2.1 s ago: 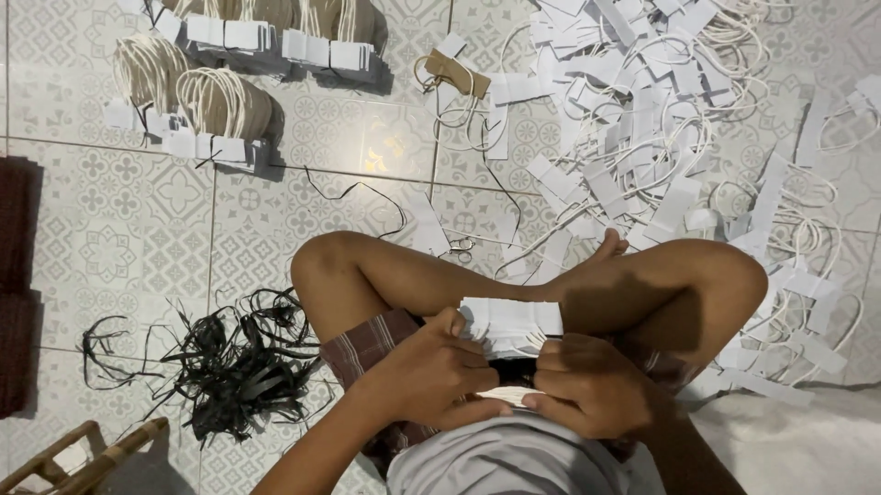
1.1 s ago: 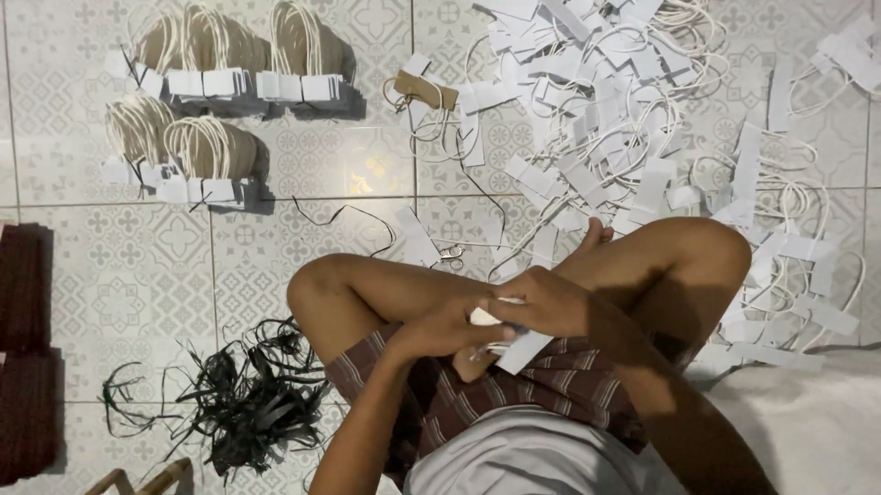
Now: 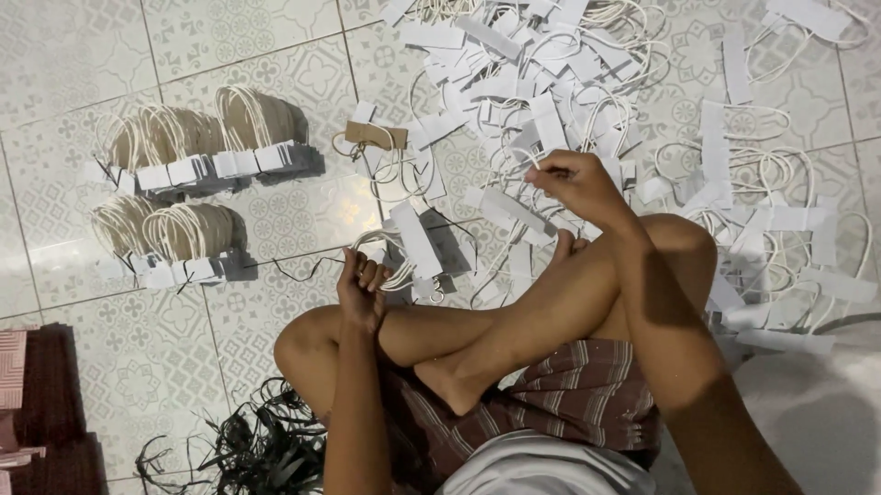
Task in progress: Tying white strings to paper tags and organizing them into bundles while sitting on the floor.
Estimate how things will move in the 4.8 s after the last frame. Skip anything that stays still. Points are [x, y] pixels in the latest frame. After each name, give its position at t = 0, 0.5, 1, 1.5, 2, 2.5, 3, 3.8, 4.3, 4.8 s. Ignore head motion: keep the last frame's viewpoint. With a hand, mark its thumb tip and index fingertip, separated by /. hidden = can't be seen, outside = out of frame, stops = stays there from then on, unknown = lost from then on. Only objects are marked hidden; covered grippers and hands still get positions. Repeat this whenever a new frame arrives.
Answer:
small bunch of white tags with string loops: [530, 186] [545, 147] [511, 188] [480, 168] [505, 193] [508, 187] [468, 159] [486, 190] [492, 150] [483, 181]
right hand: [529, 177]/[533, 183] [509, 154]/[515, 154] [491, 185]/[500, 173] [502, 138]/[508, 140] [520, 169]/[528, 158] [518, 161]/[503, 140] [495, 149]/[488, 137] [507, 152]/[505, 151] [538, 133]/[542, 129] [509, 166]/[517, 151]

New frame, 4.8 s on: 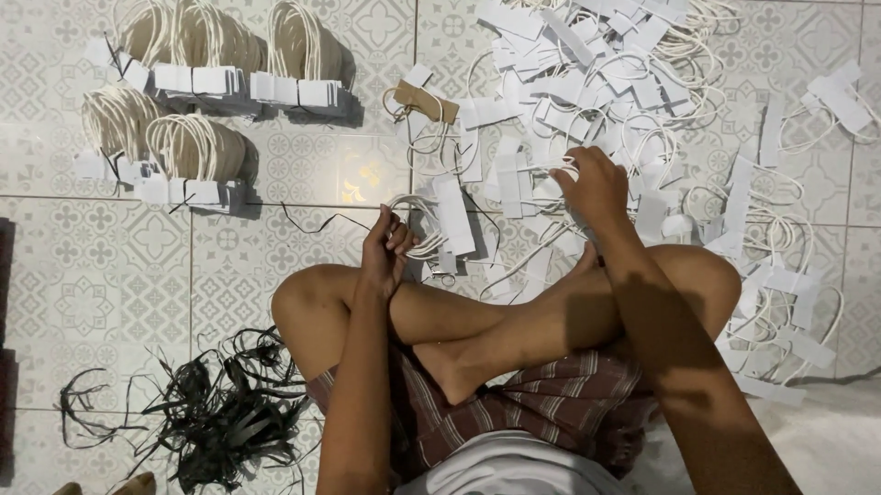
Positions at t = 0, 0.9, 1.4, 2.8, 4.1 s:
bundle of white paper tags with string loops: [439, 221] [439, 220] [440, 219] [423, 207] [422, 210]
small bunch of white tags with string loops: [526, 182] [520, 180] [560, 164] [519, 263] [481, 233]
left hand: [379, 204]/[389, 228] [377, 203]/[387, 230] [378, 201]/[388, 228] [419, 201]/[403, 218] [449, 217]/[423, 226]
right hand: [557, 173]/[566, 162] [550, 179]/[551, 177] [567, 160]/[578, 163] [521, 235]/[511, 233] [506, 258]/[493, 235]

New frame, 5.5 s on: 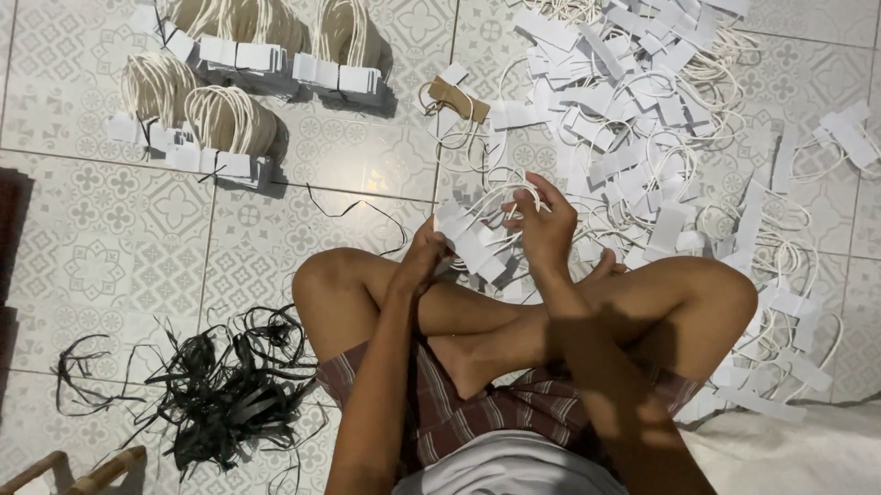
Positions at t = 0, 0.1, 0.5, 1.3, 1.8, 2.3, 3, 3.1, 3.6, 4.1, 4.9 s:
bundle of white paper tags with string loops: [452, 247] [451, 248] [442, 246] [446, 268] [449, 260] [453, 255] [442, 268] [443, 269] [447, 257] [451, 257] [445, 267]
small bunch of white tags with string loops: [485, 231] [484, 231] [467, 224] [461, 243] [462, 235] [467, 238] [456, 249] [456, 251] [456, 233] [461, 234] [466, 253]
left hand: [442, 227]/[454, 221] [465, 235]/[441, 216] [451, 224]/[456, 223] [451, 246]/[448, 238] [452, 245]/[444, 231] [448, 235]/[451, 235] [444, 254]/[446, 242] [441, 252]/[447, 242] [445, 232]/[441, 234] [453, 227]/[450, 227] [433, 223]/[447, 228]
right hand: [522, 194]/[529, 176] [519, 193]/[528, 177] [497, 226]/[511, 199] [493, 237]/[494, 229] [497, 223]/[495, 215] [503, 214]/[499, 212] [488, 238]/[487, 237] [488, 239]/[488, 237] [478, 239]/[475, 223] [476, 241]/[474, 220] [482, 227]/[477, 227]

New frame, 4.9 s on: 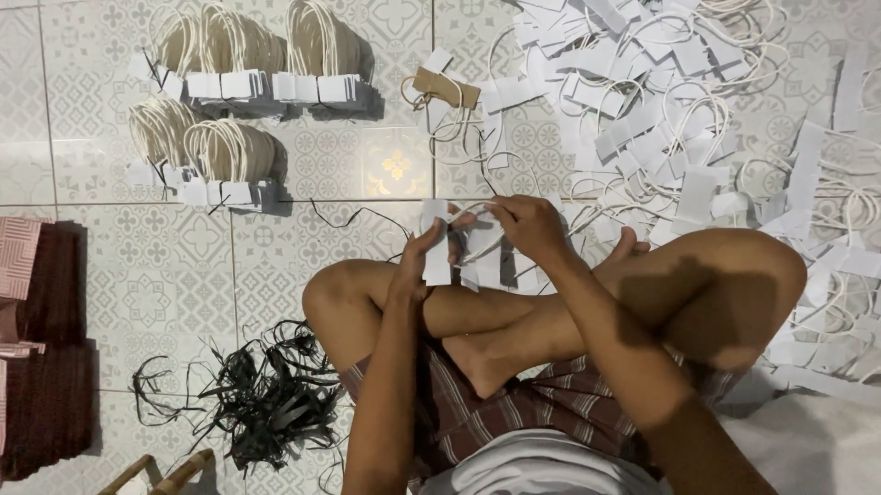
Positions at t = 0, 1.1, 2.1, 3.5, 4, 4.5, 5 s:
bundle of white paper tags with string loops: [457, 252] [459, 251] [438, 233] [454, 215] [444, 217] [460, 225] [477, 242]
small bunch of white tags with string loops: [479, 234] [481, 233] [468, 222] [509, 202] hidden hidden hidden
left hand: [436, 208]/[457, 209] [454, 219]/[459, 205] [402, 195]/[431, 180] [434, 200]/[455, 190] [446, 198]/[454, 215] [449, 210]/[457, 234] [462, 227]/[453, 257]
right hand: [493, 204]/[490, 203] [494, 205]/[495, 197] [477, 214]/[477, 231] [501, 213]/[502, 177] [444, 237]/[451, 205] [468, 233]/[467, 183] [486, 236]/[474, 215]

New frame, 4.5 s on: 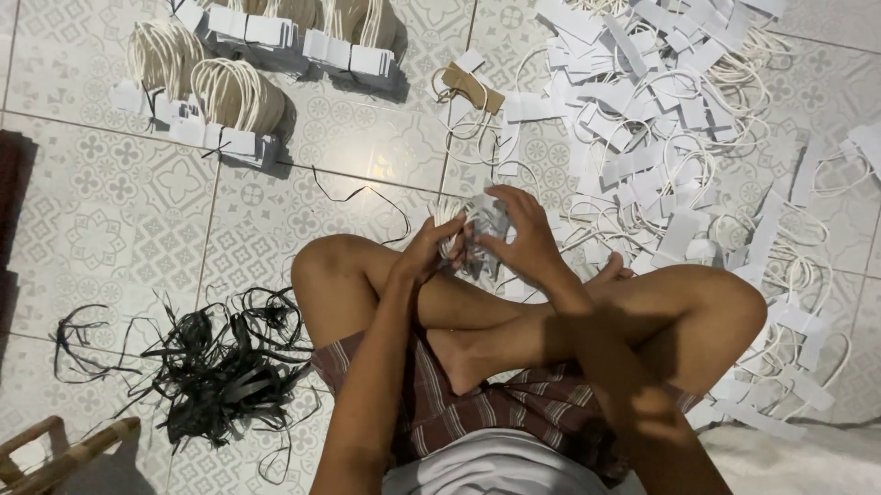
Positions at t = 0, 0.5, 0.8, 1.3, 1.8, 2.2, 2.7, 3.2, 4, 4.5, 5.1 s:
bundle of white paper tags with string loops: [471, 228] [481, 248] [486, 231] [438, 217] [446, 220] [469, 246] [467, 229] [462, 236] stops
white paper tag with string loop: hidden hidden hidden [517, 229] [524, 214] [510, 253] [500, 230] [486, 242] [491, 242] stops
small bunch of white tags with string loops: hidden hidden hidden hidden hidden hidden hidden [651, 173] [619, 182] [656, 162] [638, 195]
left hand: [464, 212]/[465, 237] [475, 230]/[460, 257] [418, 197]/[423, 232] [376, 198]/[399, 213] [400, 193]/[422, 202] [450, 212]/[477, 222] [432, 208]/[444, 227] [415, 210]/[430, 223] [426, 208]/[441, 224] stops
right hand: [477, 237]/[485, 190] [487, 244]/[480, 223] [500, 221]/[494, 191] [534, 202]/[543, 185] [535, 181]/[535, 176] [495, 215]/[492, 212] [606, 188]/[592, 175] [693, 181]/[695, 168] [658, 168]/[661, 133] [692, 108]/[704, 104] [656, 165]/[668, 139]

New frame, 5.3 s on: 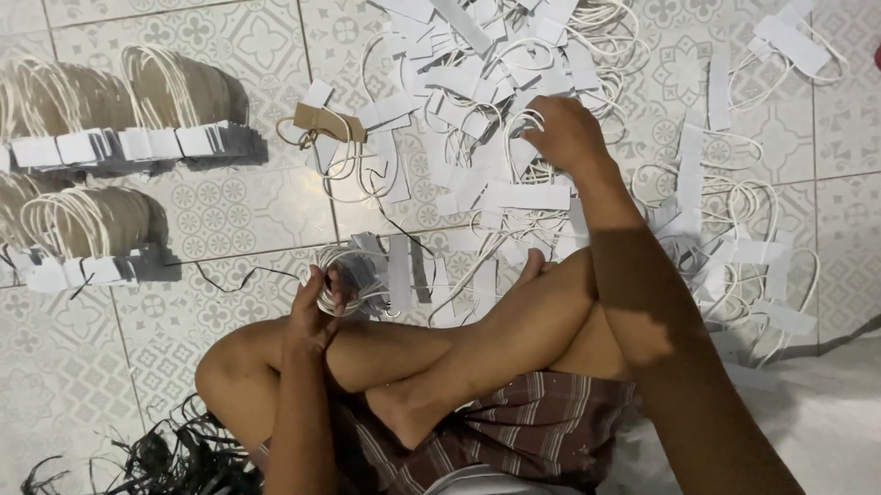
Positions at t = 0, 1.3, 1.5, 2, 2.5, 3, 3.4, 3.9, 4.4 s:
bundle of white paper tags with string loops: [362, 276] [336, 281] [330, 279] [316, 291] [407, 316] [414, 353] [435, 300] [445, 276] [452, 264]
small bunch of white tags with string loops: [526, 172] [354, 275] hidden hidden hidden hidden hidden hidden hidden
left hand: [308, 266]/[332, 274] [346, 270]/[352, 251] [344, 276]/[349, 252] [327, 291]/[340, 307] [418, 343]/[415, 372] [439, 381]/[416, 410] [427, 304]/[432, 340] [445, 286]/[439, 323] [433, 270]/[446, 294]
right hand: [530, 132]/[532, 116] [335, 308]/[322, 276] [339, 309]/[334, 277] [385, 290]/[374, 266] [397, 296]/[403, 280] [395, 341]/[397, 321] [411, 267]/[432, 270] [424, 243]/[425, 238] [441, 236]/[443, 234]

